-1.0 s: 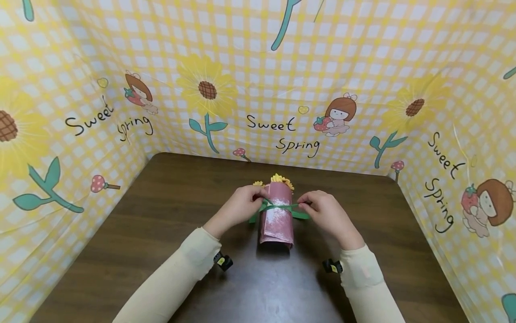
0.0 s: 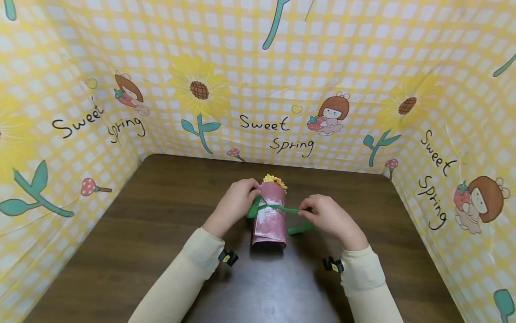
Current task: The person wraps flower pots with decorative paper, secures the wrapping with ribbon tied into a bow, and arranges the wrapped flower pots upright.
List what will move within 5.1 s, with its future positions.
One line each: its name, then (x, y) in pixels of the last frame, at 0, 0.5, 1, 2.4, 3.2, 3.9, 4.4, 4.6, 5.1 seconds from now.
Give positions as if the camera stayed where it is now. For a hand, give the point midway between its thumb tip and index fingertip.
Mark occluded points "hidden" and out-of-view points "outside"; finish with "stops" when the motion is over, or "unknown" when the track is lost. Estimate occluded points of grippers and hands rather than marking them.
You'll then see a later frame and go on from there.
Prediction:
left hand: (253, 190) (255, 196) (256, 200) (256, 196) (248, 197) (248, 191) (254, 190) (259, 192) (259, 209)
right hand: (290, 214) (290, 206) (287, 190) (265, 199) (262, 197) (267, 194) stops

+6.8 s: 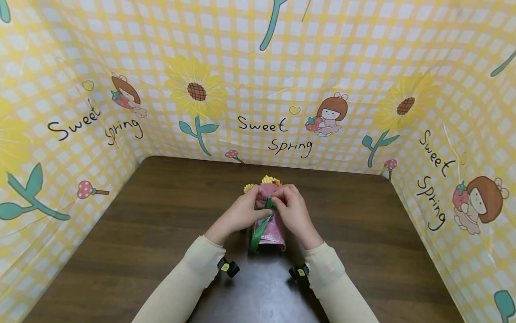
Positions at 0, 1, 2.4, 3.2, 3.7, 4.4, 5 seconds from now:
left hand: (260, 204) (267, 197) (256, 200) (255, 200) (253, 198) (250, 198) (247, 199)

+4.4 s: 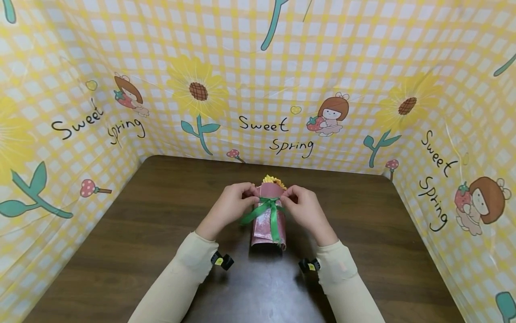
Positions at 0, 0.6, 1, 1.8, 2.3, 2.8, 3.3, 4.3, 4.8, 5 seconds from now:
left hand: (251, 198) (248, 199) (246, 199) (244, 199) (242, 199) (240, 199) (238, 200) stops
right hand: (273, 198) (274, 199) (275, 200) (276, 201) (276, 202) (277, 203) (278, 204) stops

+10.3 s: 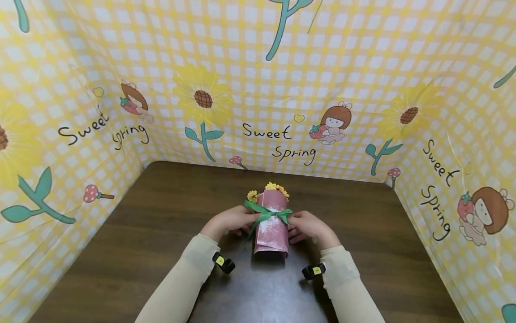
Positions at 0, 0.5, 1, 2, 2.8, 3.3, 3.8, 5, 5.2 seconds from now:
yellow flower pot wrapped in pink paper: (272, 221) (271, 220) (270, 216) (273, 196) (274, 196) (274, 196) (274, 196) (273, 203) (273, 204)
green ribbon: (271, 214) (271, 213) (269, 209) (272, 212) (268, 217) (267, 217) (266, 217) (267, 225) (267, 226)
left hand: (252, 219) (250, 220) (248, 217) (255, 203) (253, 200) (252, 201) (253, 202) (255, 205) (255, 206)
right hand: (276, 221) (275, 223) (276, 219) (273, 201) (272, 202) (271, 202) (272, 200) (268, 208) (267, 210)

